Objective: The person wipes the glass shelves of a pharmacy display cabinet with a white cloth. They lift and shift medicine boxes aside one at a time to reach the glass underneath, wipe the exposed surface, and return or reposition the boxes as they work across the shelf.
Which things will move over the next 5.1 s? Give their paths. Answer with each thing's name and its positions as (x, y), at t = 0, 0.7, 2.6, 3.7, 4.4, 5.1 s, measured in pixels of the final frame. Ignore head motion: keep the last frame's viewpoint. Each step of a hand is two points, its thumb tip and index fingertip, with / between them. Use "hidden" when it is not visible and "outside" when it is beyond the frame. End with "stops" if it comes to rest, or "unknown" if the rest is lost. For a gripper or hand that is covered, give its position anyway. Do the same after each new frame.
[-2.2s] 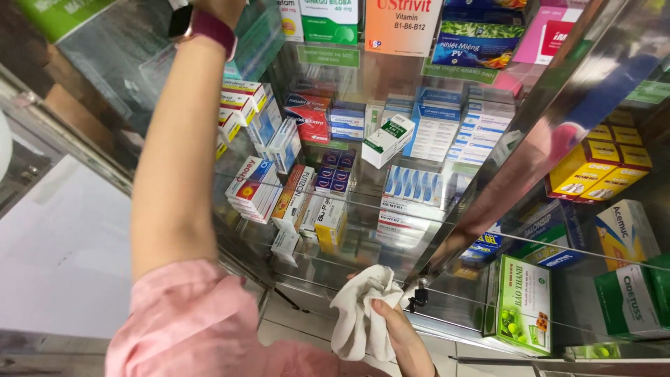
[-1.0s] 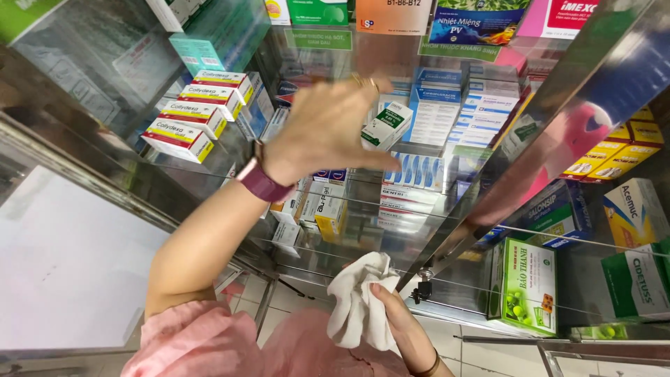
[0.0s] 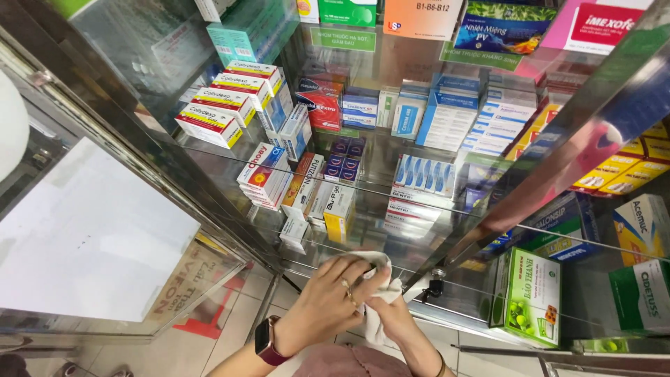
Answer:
white cloth: (377, 288) (382, 314) (375, 294) (362, 309) (378, 296) (380, 300)
small white and green medicine box: (389, 203) (364, 296) hidden hidden hidden hidden
white, red and yellow Collydexa box: (208, 125) (208, 125) (208, 125) hidden (342, 284) (358, 285)
white, red and yellow Collydexa box: (223, 105) (223, 105) (223, 105) (355, 111) (329, 114) (329, 114)
white, red and yellow Collydexa box: (241, 89) (241, 89) (241, 89) (367, 97) (351, 98) (351, 98)
white, red and yellow Collydexa box: (254, 76) (254, 76) (254, 76) (378, 85) (366, 85) (366, 85)
left hand: (358, 306)/(386, 268) (366, 319)/(371, 268) unknown
right hand: (376, 290)/(370, 273) (388, 297)/(367, 285) (391, 277)/(371, 260) (377, 286)/(357, 274) (385, 281)/(362, 269) (384, 260)/(361, 263)

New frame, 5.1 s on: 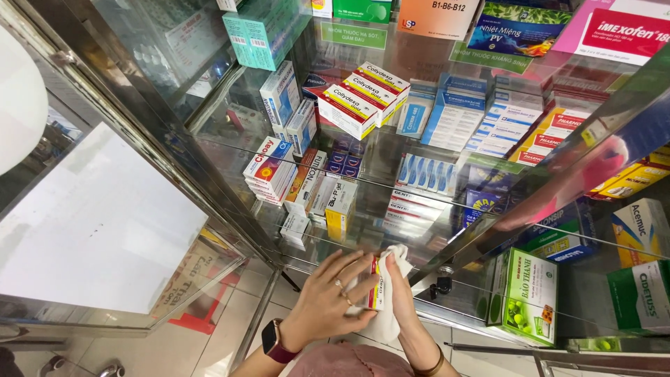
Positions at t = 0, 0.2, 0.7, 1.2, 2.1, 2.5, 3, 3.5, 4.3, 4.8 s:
white cloth: (387, 298) (378, 294) (375, 287) (363, 288) (363, 292) (363, 291) (364, 289) (375, 302) (381, 299) (364, 295)
white, red and yellow Collydexa box: (376, 283) (367, 270) (356, 282) (236, 133) (235, 40) (243, 39) (237, 48) stops
white, red and yellow Collydexa box: (347, 111) (347, 111) (347, 111) (347, 111) (347, 111) (347, 111) (349, 114) (362, 295) (368, 283) (307, 205)
left hand: (372, 309)/(376, 275) (370, 301)/(363, 265) (356, 295)/(355, 267) (255, 146)/(207, 125) (238, 52)/(218, 25) (279, 55)/(231, 20) (356, 158)/(344, 89) (354, 313)/(375, 269) (373, 312)/(374, 273) (310, 213)/(285, 200)
right hand: (393, 258)/(369, 261) (395, 257)/(373, 244) (376, 275)/(367, 259) (381, 267)/(367, 257) (375, 270)/(366, 260) (376, 268)/(365, 259) (384, 266)/(370, 251) (381, 294)/(368, 245) (394, 263)/(371, 250) (387, 262)/(366, 261)

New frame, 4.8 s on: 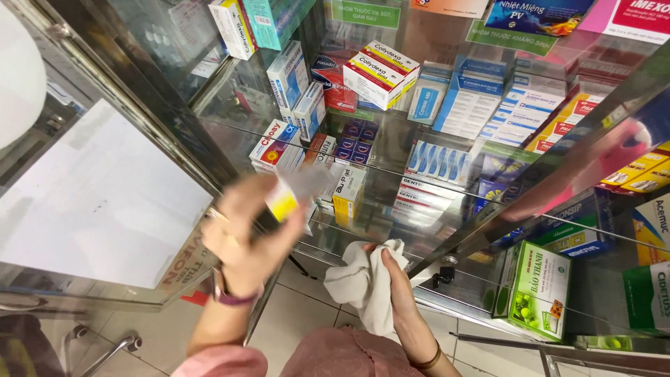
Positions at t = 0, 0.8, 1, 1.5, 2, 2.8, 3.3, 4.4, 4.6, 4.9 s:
white cloth: (362, 283) (366, 289) (365, 287) (365, 282) (386, 283) (379, 290) (362, 284) (367, 285) stops
white, red and yellow Collydexa box: (298, 191) (217, 37) (220, 36) (215, 43) stops
white, red and yellow Collydexa box: (372, 81) (372, 81) (372, 81) (377, 83) (366, 289) (358, 279) (311, 231) (205, 48) (199, 58) (199, 58)
left hand: (303, 199)/(275, 185) (212, 50)/(195, 20) (222, 50)/(196, 16) (396, 112)/(358, 45) (363, 315)/(378, 253) (365, 310)/(358, 267) (310, 240)/(291, 223) (209, 68)/(185, 28) (314, 76)/(278, 32) (417, 94)/(383, 37)
right hand: (386, 250)/(365, 249) (386, 256)/(366, 255) (386, 255)/(367, 255) (394, 252)/(369, 243) (409, 266)/(383, 229) (376, 284)/(366, 244) (383, 254)/(364, 253) (385, 258)/(369, 255) (385, 259)/(368, 256) (389, 262)/(372, 256)

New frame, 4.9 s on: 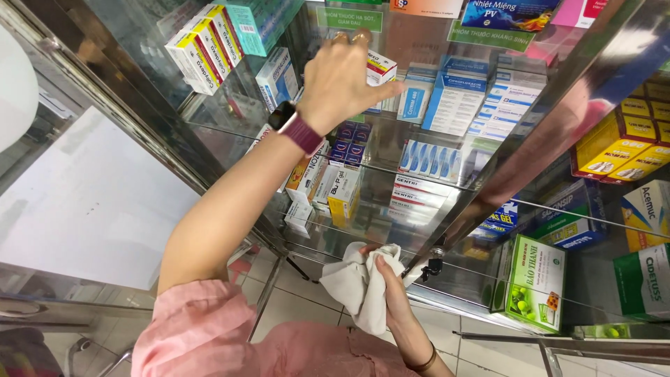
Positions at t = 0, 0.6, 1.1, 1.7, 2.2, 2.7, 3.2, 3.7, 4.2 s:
white cloth: (360, 284) (370, 283) (352, 257) (360, 269) (356, 273) (347, 271) (350, 275) (361, 275) (438, 306)
white, red and yellow Collydexa box: (377, 70) (344, 267) (336, 283) (328, 274) (315, 268) (157, 58) (167, 61) (174, 70) hidden
left hand: (397, 89)/(362, 35) (348, 287)/(349, 232) (350, 295)/(349, 248) (342, 298)/(329, 260) (317, 278)/(307, 249) (165, 87)/(149, 48) (158, 84)/(143, 33) (357, 280)/(353, 217) (409, 306)/(418, 300)
right hand: (380, 256)/(363, 251) (386, 274)/(369, 228) (349, 254)/(343, 226) (361, 244)/(346, 229) (366, 238)/(351, 234) (365, 243)/(346, 243) (367, 248)/(350, 248) (390, 291)/(363, 246) (466, 322)/(474, 299)

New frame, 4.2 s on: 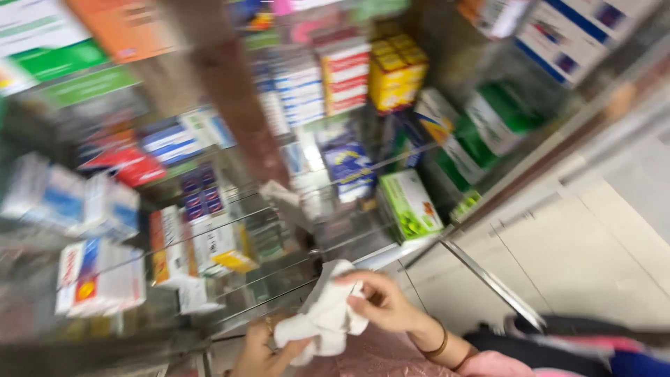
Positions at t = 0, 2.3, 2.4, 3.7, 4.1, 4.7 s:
white cloth: (327, 312) (411, 298) (401, 284) (476, 279) (465, 249) (396, 230)
green and white Bao Thanh boxes: (410, 204) (410, 204) (410, 204) (391, 188) (381, 211) (401, 223)
left hand: (307, 338)/(308, 326) (376, 263)/(382, 270) (382, 258)/(389, 266) (390, 208)/(375, 221) (379, 234)/(375, 236) (393, 255)/(353, 232)
right hand: (354, 299)/(344, 277) (459, 283)/(484, 270) (423, 310)/(439, 287) (478, 274)/(478, 269) (459, 257)/(463, 248) (394, 262)/(381, 231)

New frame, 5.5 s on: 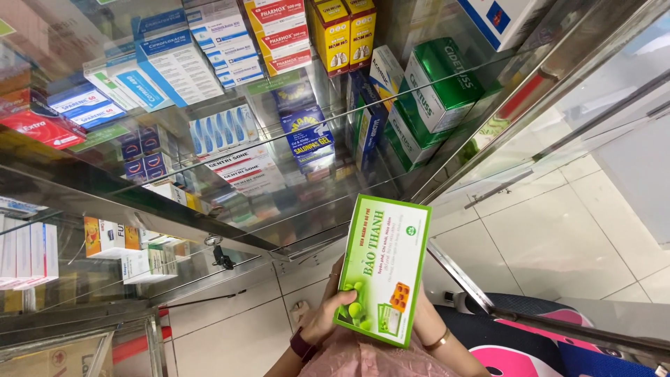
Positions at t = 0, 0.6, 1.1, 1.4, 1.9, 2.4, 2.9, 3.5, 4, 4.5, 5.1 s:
white cloth: (371, 259) (383, 276) (389, 259) (391, 257) (387, 256) (255, 163) (167, 144) (120, 205) (120, 205) (132, 196) (199, 164)
green and white Bao Thanh boxes: (382, 269) (338, 200) (336, 116) (338, 110) (339, 107) (308, 119) stops
left hand: (353, 295)/(351, 254) (315, 242)/(307, 208) (319, 134)/(300, 119) (327, 129)/(303, 118) (328, 128)/(303, 117) (293, 286)/(279, 274) (182, 326)/(174, 317) (98, 228)/(72, 218) (11, 252)/outside (173, 199)/(143, 177) (228, 176)/(219, 155)
right hand: (397, 256)/(379, 259) (399, 251)/(374, 245) (411, 248)/(385, 240) (412, 247)/(390, 238) (407, 244)/(387, 238) (256, 195)/(260, 153) (171, 162)/(160, 138) (187, 187)/(181, 174) (197, 194)/(192, 179) (197, 189)/(191, 175) (214, 157)/(214, 158)

